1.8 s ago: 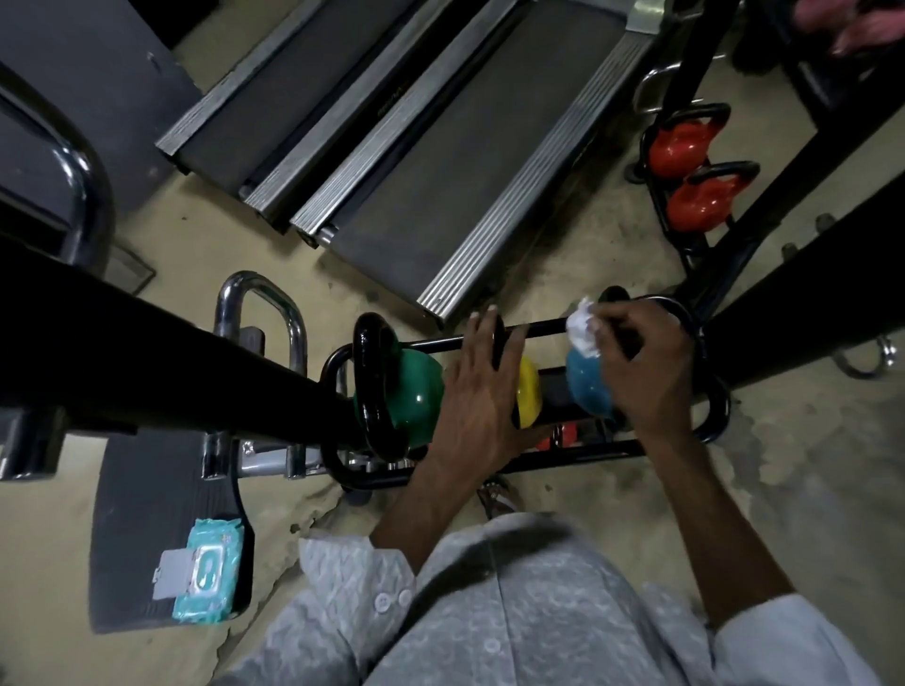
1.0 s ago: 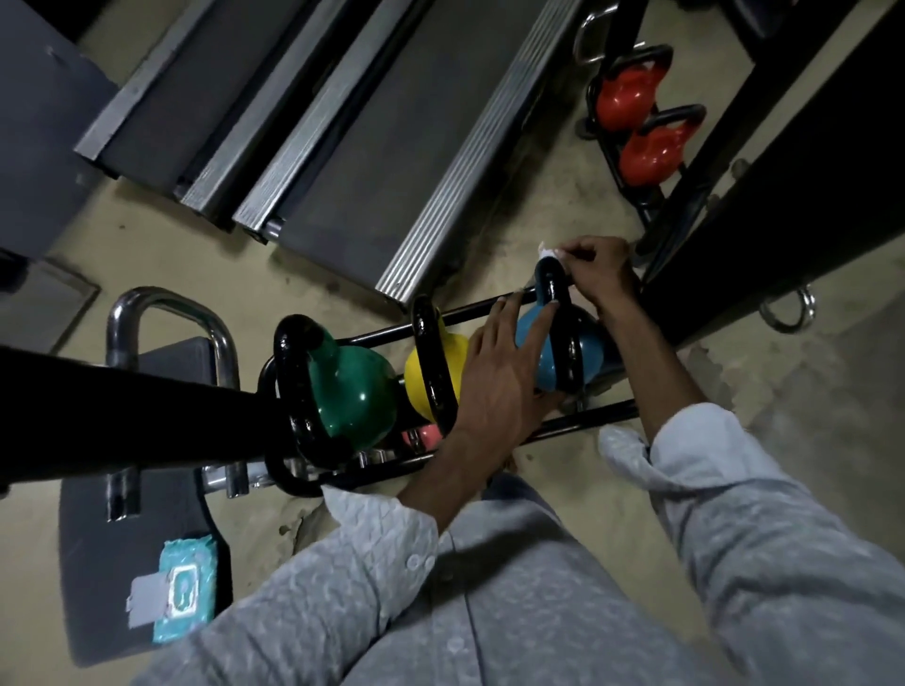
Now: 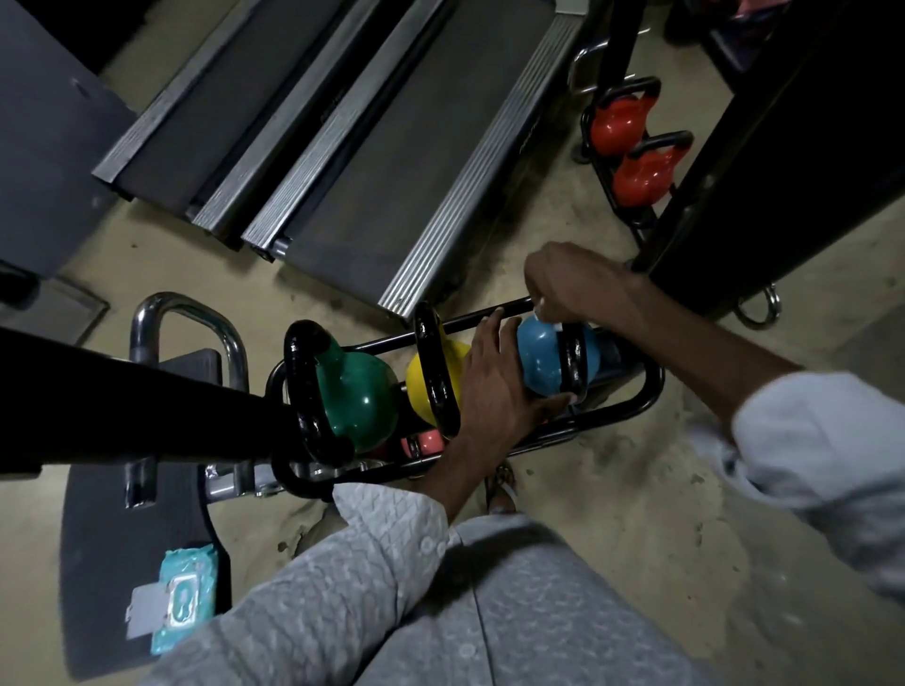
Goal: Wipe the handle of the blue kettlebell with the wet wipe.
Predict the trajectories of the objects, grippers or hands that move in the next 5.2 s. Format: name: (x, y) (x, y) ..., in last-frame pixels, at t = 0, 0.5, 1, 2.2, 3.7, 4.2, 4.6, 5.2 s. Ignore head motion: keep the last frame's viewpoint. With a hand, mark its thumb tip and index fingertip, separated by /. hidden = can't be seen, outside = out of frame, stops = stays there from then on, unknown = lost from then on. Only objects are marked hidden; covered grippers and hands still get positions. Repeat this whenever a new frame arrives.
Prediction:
white wet wipe: (537, 307) (542, 283) (545, 262) (558, 373) (568, 306) (531, 301) (564, 284) (537, 266)
left hand: (576, 396)/(517, 318) (555, 389)/(502, 312) (567, 395)/(521, 300) (529, 384)/(536, 294) (567, 392)/(539, 291) stops
right hand: (548, 311)/(544, 299) (542, 358)/(542, 360) (545, 263)/(545, 266) (551, 372)/(569, 382) (564, 322)/(539, 320) (561, 313)/(543, 310) (556, 287)/(559, 281) (553, 265)/(542, 264)

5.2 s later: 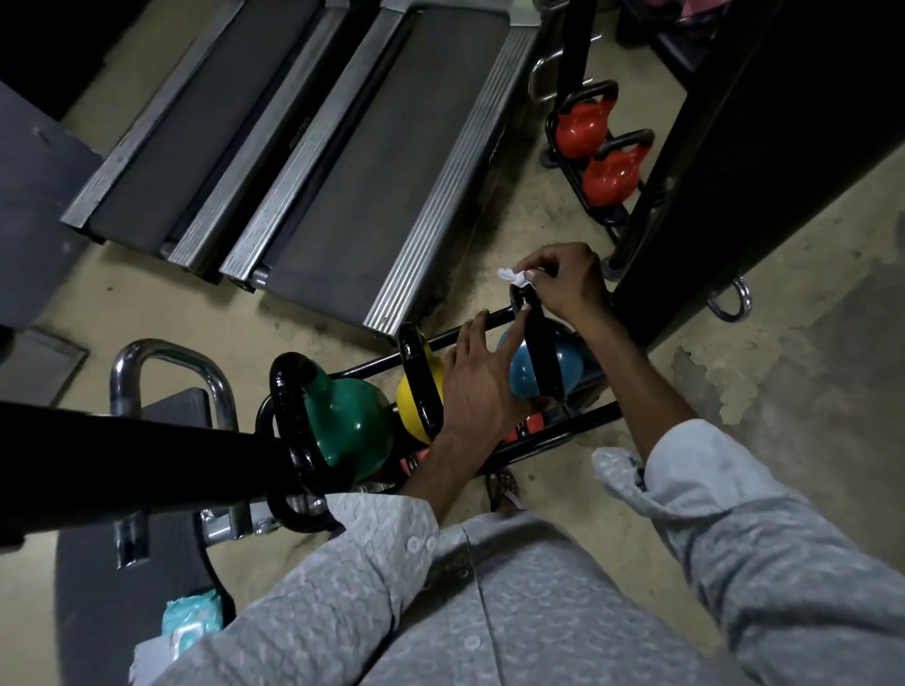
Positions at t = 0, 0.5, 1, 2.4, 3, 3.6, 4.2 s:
white wet wipe: (515, 277) (509, 295) hidden (551, 397) (566, 381) (511, 308) (528, 275)
left hand: (554, 399)/(516, 303) (553, 403)/(505, 309) (555, 399)/(485, 306) (534, 402)/(515, 300) (557, 401)/(517, 300) stops
right hand: (530, 275)/(519, 274) (499, 294)/(504, 281) (530, 336)/(527, 327) (549, 407)/(556, 399) (558, 363)/(550, 377) (541, 322)/(534, 313) (526, 274)/(529, 274)

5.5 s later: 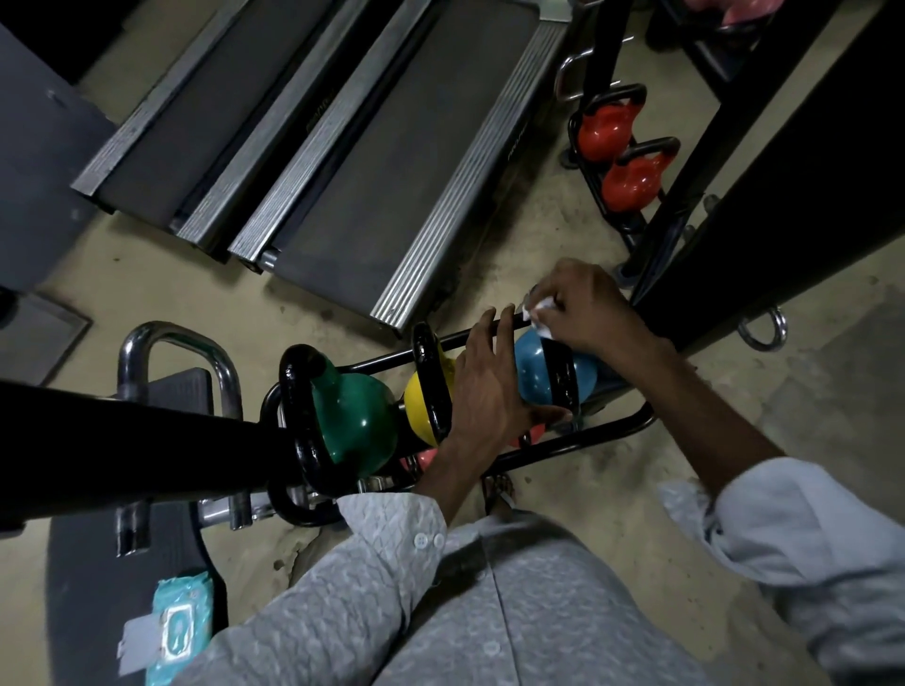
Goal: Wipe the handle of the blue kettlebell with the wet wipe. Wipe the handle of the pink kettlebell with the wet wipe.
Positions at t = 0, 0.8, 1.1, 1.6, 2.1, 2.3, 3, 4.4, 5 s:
white wet wipe: (539, 314) (561, 404) (574, 411) (571, 401) (493, 465) (451, 517) (423, 504) (397, 429) (402, 436)
left hand: (571, 415)/(503, 308) (537, 390)/(535, 310) (560, 404)/(535, 307) (555, 407)/(529, 318) (460, 504)/(444, 428) (412, 574)/(396, 506) (403, 531)/(393, 499) (417, 479)/(405, 456) (418, 480)/(405, 456)
right hand: (541, 312)/(536, 314) (565, 415)/(565, 412) (577, 418)/(585, 407) (578, 405)/(585, 395) (501, 467)/(507, 459) (458, 518)/(461, 511) (427, 505)/(424, 498) (402, 419)/(406, 423) (400, 437)/(403, 431)

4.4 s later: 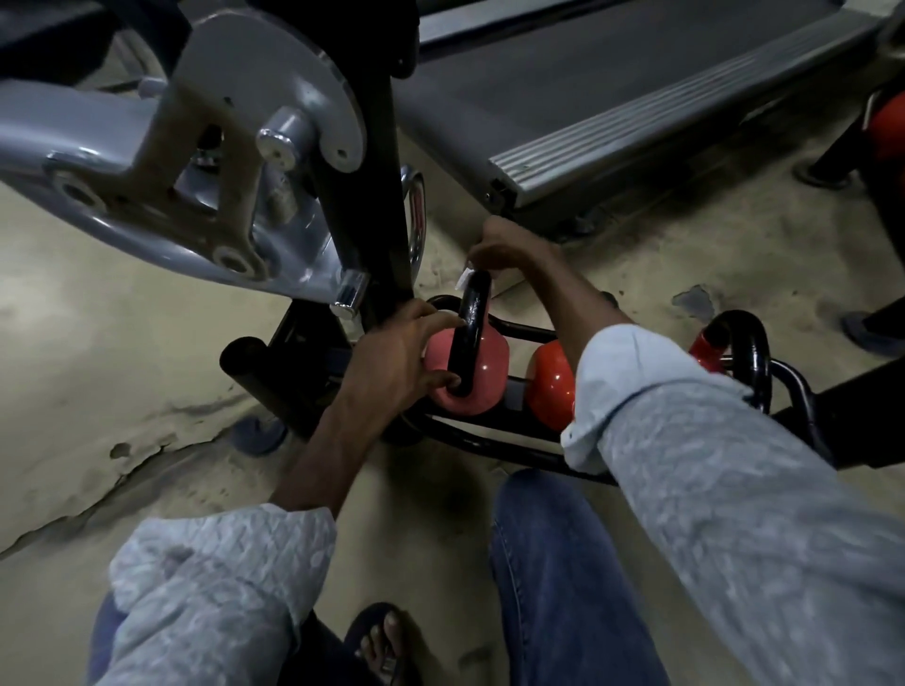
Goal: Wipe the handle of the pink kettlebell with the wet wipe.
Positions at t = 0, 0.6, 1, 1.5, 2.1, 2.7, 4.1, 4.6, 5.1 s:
white wet wipe: (465, 277) (468, 294) (465, 307) (445, 321) (452, 374) (481, 276) (482, 368) (471, 308) (480, 269)
left hand: (458, 380)/(463, 315) (459, 382)/(462, 317) (459, 380)/(462, 314) (461, 384)/(441, 312) (432, 386)/(461, 306) (452, 390)/(464, 308) (455, 390)/(465, 309) (455, 391)/(457, 300) (456, 394)/(450, 293)
right hand: (485, 264)/(491, 271) (464, 291)/(473, 290) (459, 297)/(461, 297) (461, 318)/(457, 318) (464, 385)/(453, 374) (487, 272)/(489, 278) (477, 367)/(461, 370) (483, 309)/(488, 301) (493, 279)/(487, 280)

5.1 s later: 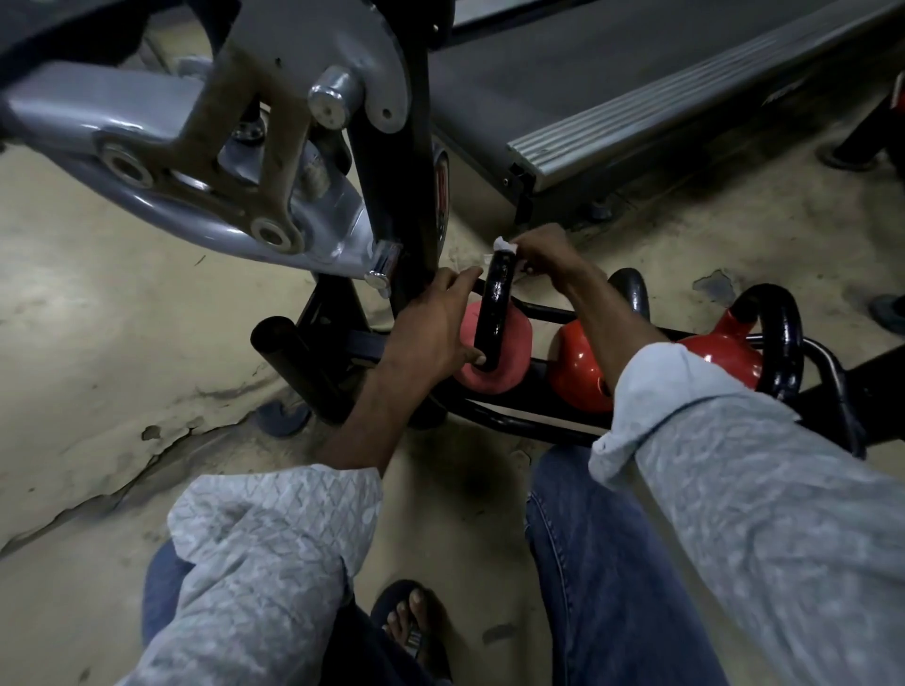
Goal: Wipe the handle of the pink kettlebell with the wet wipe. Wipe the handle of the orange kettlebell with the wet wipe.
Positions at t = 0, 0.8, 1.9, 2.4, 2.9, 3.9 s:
white wet wipe: (503, 248) (559, 287) (623, 282) (603, 301) (614, 297) (630, 268)
left hand: (484, 367)/(477, 268) (486, 365)/(496, 277) (619, 388)/(624, 314) unknown
right hand: (517, 257)/(510, 258) (580, 290)/(574, 276) (632, 288)/(629, 283) (588, 257)/(590, 259) (606, 295)/(612, 283) (627, 271)/(625, 273)

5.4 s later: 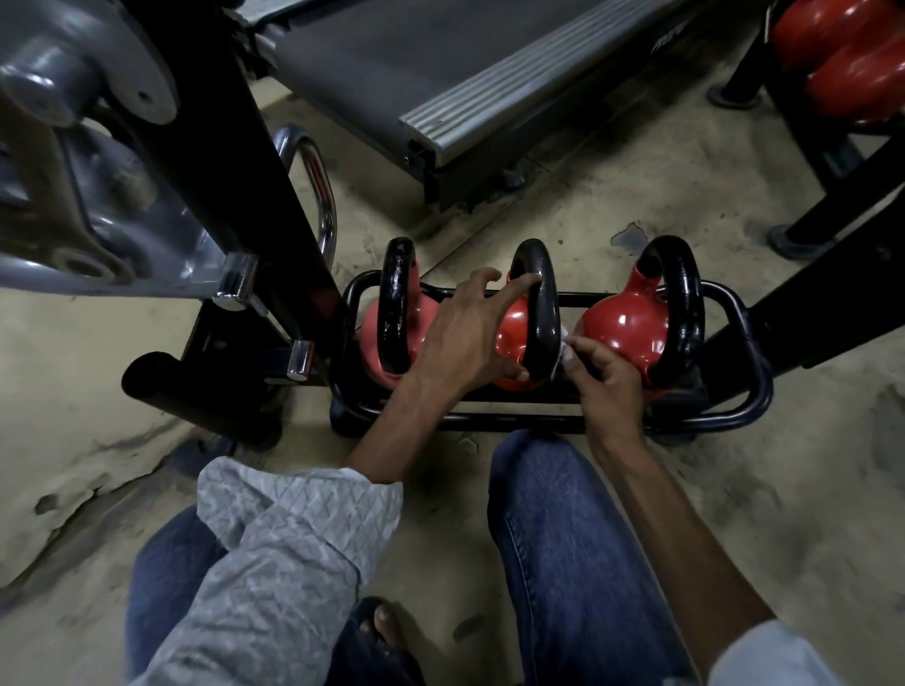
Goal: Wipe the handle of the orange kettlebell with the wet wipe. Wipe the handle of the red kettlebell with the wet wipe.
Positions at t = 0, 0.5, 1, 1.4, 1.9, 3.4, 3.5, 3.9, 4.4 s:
white wet wipe: (564, 339) (566, 338) (569, 337) (559, 261) (545, 237) hidden hidden (550, 316) (713, 258)
left hand: (524, 378)/(529, 271) (528, 376)/(529, 271) (539, 370)/(530, 272) stops
right hand: (563, 352)/(560, 338) (549, 337)/(530, 339) (567, 338)/(537, 332) (556, 284)/(548, 270) (544, 239)/(546, 241) unknown

